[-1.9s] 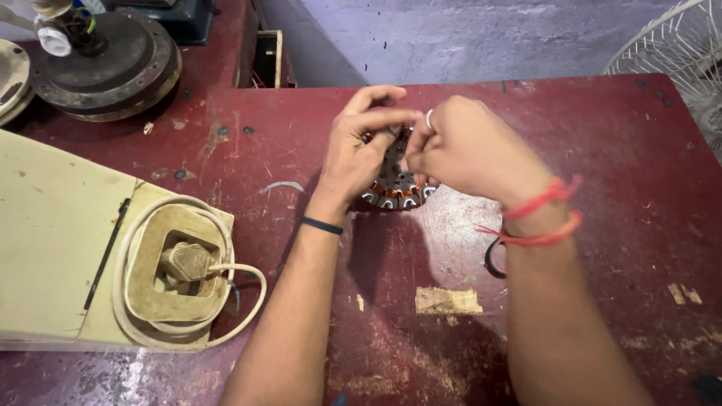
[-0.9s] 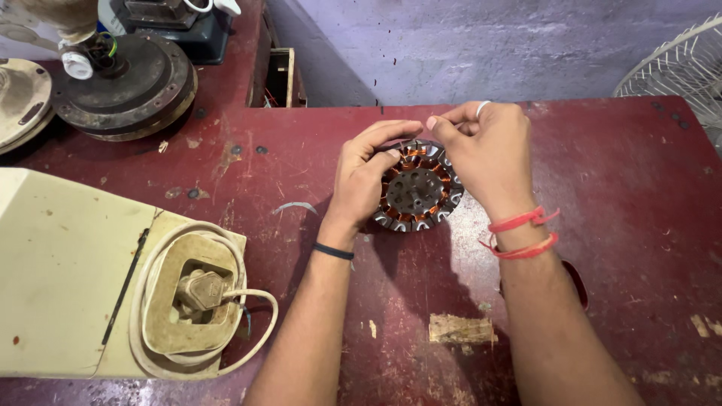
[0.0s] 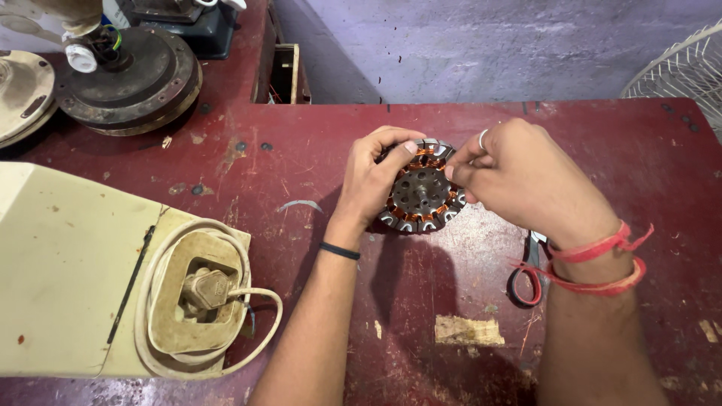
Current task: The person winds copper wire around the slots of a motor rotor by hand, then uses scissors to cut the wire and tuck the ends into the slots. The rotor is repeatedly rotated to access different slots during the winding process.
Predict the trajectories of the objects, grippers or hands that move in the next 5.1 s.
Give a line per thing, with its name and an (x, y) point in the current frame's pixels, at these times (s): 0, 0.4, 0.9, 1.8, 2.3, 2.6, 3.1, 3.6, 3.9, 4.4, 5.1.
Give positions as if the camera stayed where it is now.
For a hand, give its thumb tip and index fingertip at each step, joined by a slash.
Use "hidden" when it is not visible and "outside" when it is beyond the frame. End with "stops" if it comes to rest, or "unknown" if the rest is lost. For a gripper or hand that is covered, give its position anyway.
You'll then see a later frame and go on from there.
round motor rotor with copper coils: (420, 186) (422, 187) (423, 186) (427, 185) (428, 185) (427, 185) (432, 178) (423, 189) stops
thin copper wire strand: (444, 170) (451, 180) (451, 176) (462, 171) (462, 181) (456, 195) (426, 182) (395, 248) (396, 228) (406, 217) (400, 225)
left hand: (412, 145)/(421, 140) (417, 150)/(421, 143) (418, 152)/(424, 147) (425, 142)/(427, 140) (430, 154)/(429, 149) (430, 154)/(431, 141) (431, 154)/(429, 134) (418, 149)/(428, 136) (421, 150)/(424, 131) (425, 155)/(424, 127) (428, 149)/(428, 133)
right hand: (459, 174)/(458, 176) (464, 182)/(465, 182) (465, 177)/(464, 176) (484, 172)/(473, 169) (484, 187)/(482, 189) (491, 200)/(474, 203) (429, 249)/(428, 246) (439, 166)/(428, 161) (445, 148)/(437, 122) (442, 152)/(451, 125) (436, 166)/(449, 172)

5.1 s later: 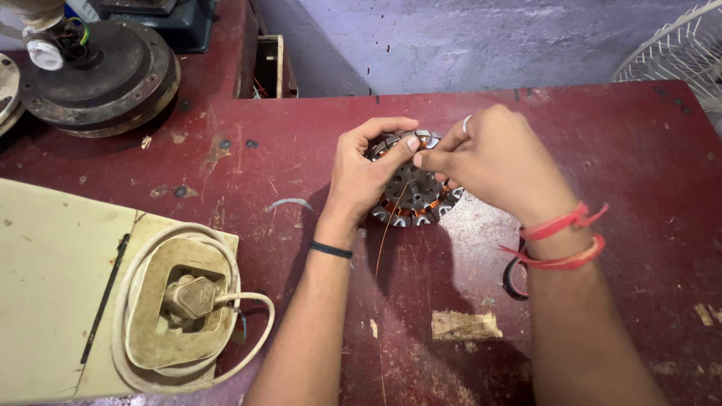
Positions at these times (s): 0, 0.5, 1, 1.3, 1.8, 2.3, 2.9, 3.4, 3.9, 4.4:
round motor rotor with copper coils: (415, 179) (414, 180) (405, 153) (418, 185) (397, 150) (416, 181) stops
thin copper wire strand: (390, 221) (410, 231) (384, 240) (359, 248) (384, 282) (401, 306) (433, 184) (531, 266) (551, 280) (559, 286)
left hand: (416, 142)/(415, 126) (421, 143)/(416, 127) (424, 163)/(431, 138) (420, 146)/(431, 135) (420, 143)/(431, 132) (406, 141)/(433, 122) (397, 154)/(425, 156) (405, 145)/(425, 118) (402, 145)/(419, 128) (395, 117)/(422, 136)
right hand: (425, 159)/(438, 165) (437, 164)/(440, 166) (384, 243)/(383, 241) outside/(327, 392) (372, 204)/(398, 229) (418, 166)/(451, 180) (451, 177)/(437, 184) (434, 114)/(430, 112) (458, 143)/(457, 140) (465, 155)/(459, 155)

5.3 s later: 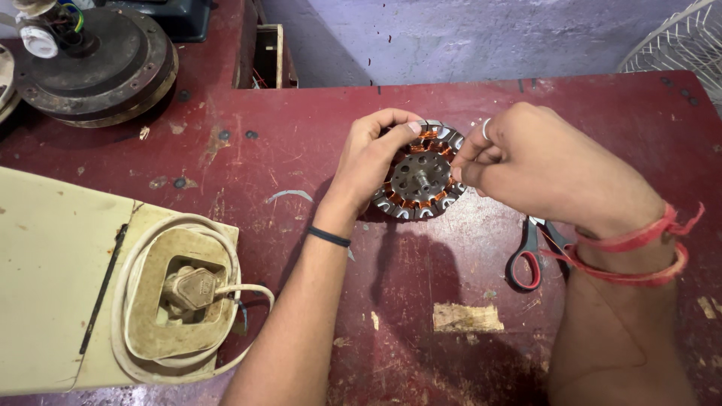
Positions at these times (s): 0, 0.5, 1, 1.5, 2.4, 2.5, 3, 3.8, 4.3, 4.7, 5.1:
thin copper wire strand: (453, 180) (434, 179) (408, 177) (401, 205) (406, 205) (406, 204) (403, 209) (409, 211) (410, 202) (414, 207) (427, 155)
left hand: (416, 125)/(423, 127) (426, 142)/(427, 113) (428, 139)/(427, 119) (422, 132)/(423, 108) (421, 135)/(418, 111) (419, 136)/(416, 112) (425, 139)/(419, 116) (429, 138)/(421, 117) (418, 131)/(418, 104) (406, 138)/(428, 117) (399, 139)/(430, 116)
right hand: (477, 174)/(469, 177) (437, 191)/(440, 197) (340, 277)/(352, 276) (447, 130)/(446, 106) (437, 133)/(441, 107) (437, 135)/(440, 103) (440, 136)/(445, 104) (437, 143)/(455, 113) (462, 143)/(458, 108) (428, 161)/(462, 178) (436, 172)/(450, 177)

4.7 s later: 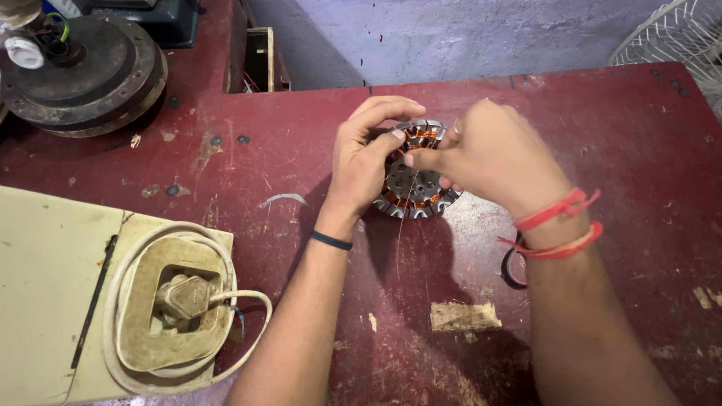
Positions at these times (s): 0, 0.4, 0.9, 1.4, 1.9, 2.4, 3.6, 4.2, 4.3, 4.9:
thin copper wire strand: (406, 205) (416, 153) (419, 165) (431, 112) (432, 118) (438, 143) (440, 173) (400, 172) (395, 181) (385, 194)
left hand: (395, 137)/(417, 115) (388, 137)/(419, 114) (393, 146)/(417, 144) (392, 145)/(420, 96) (392, 144)/(430, 103) (409, 131)/(418, 108) (417, 142)/(415, 124) (412, 138)/(410, 124) (412, 138)/(410, 124) (411, 134)/(416, 109)
right hand: (419, 158)/(452, 174) (426, 170)/(441, 174) (429, 156)/(416, 160) (448, 100)/(446, 113) (442, 109)/(443, 116) (452, 146)/(450, 132) (462, 182)/(464, 185) (384, 275)/(388, 278) (360, 298)/(362, 300) (441, 126)/(435, 98)

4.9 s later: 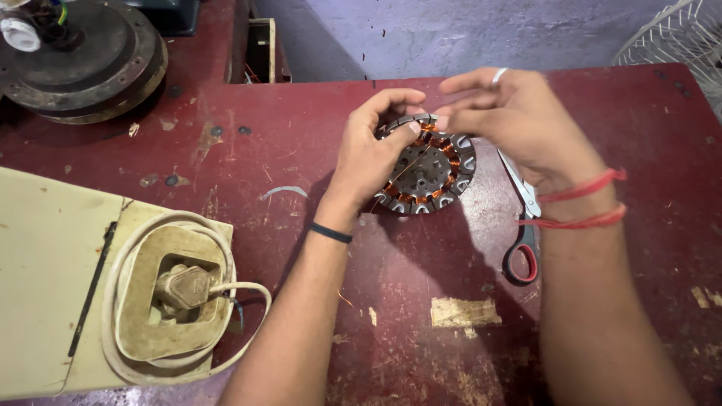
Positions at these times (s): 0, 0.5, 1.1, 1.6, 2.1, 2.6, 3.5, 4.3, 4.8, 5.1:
round motor rotor with copper coils: (424, 166) (428, 165) (429, 166) (425, 166) (415, 168) (436, 137) (432, 165) stops
thin copper wire strand: (389, 188) (396, 188) (396, 184) (395, 185) (414, 174) (426, 143) (448, 88) (458, 153) stops
left hand: (418, 127)/(423, 101) (424, 133)/(422, 93) (425, 132)/(418, 99) (407, 123)/(419, 94) (402, 138)/(435, 129) (405, 139)/(433, 138) (413, 126)/(435, 100) (434, 125)/(425, 105) (441, 128)/(434, 118) (436, 130)/(433, 123)
right hand: (449, 119)/(443, 91) (437, 123)/(435, 100) (438, 126)/(435, 107) (469, 152)/(453, 134) (423, 179)/(415, 175) (384, 252)/(365, 245) (477, 118)/(477, 103) (481, 153)/(475, 159) (496, 160)/(481, 166) (489, 155)/(481, 160)

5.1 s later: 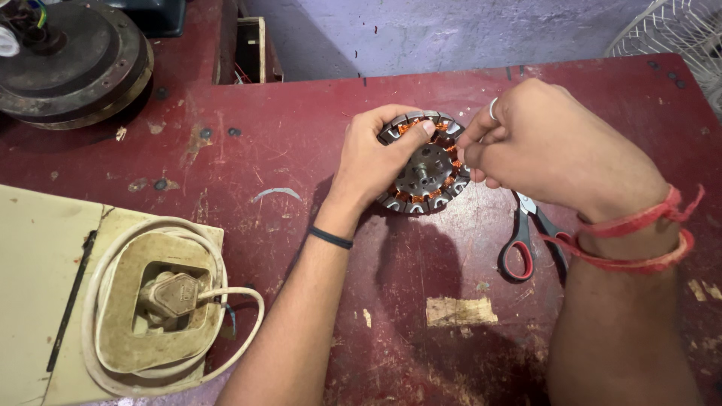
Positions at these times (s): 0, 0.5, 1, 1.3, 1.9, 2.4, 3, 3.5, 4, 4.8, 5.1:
round motor rotor with copper coils: (423, 164) (423, 164) (413, 168) (425, 137) (432, 165) (414, 167) (423, 169) (436, 143) (419, 167) (389, 159) (392, 160)
thin copper wire strand: (453, 152) (451, 155) (416, 180) (390, 198) (320, 246) (368, 281) (433, 149) (427, 144) (421, 139) (367, 138) (364, 146)
left hand: (428, 128)/(424, 121) (427, 127)/(428, 127) (424, 127)/(434, 106) (428, 132)/(431, 113) (433, 129)/(434, 114) (423, 128)/(433, 111) (405, 137)/(444, 113) (401, 152)/(443, 143) (406, 132)/(420, 88) (339, 106)/(353, 136) (337, 109)/(349, 144)
right hand: (480, 154)/(473, 158) (477, 158)/(473, 165) (448, 184)/(432, 183) (410, 212)/(413, 211) (271, 322)/(282, 320) (424, 137)/(439, 169) (453, 154)/(453, 169) (402, 234)/(393, 241) (552, 133)/(511, 118) (513, 175)/(521, 163) (500, 180)/(514, 171)

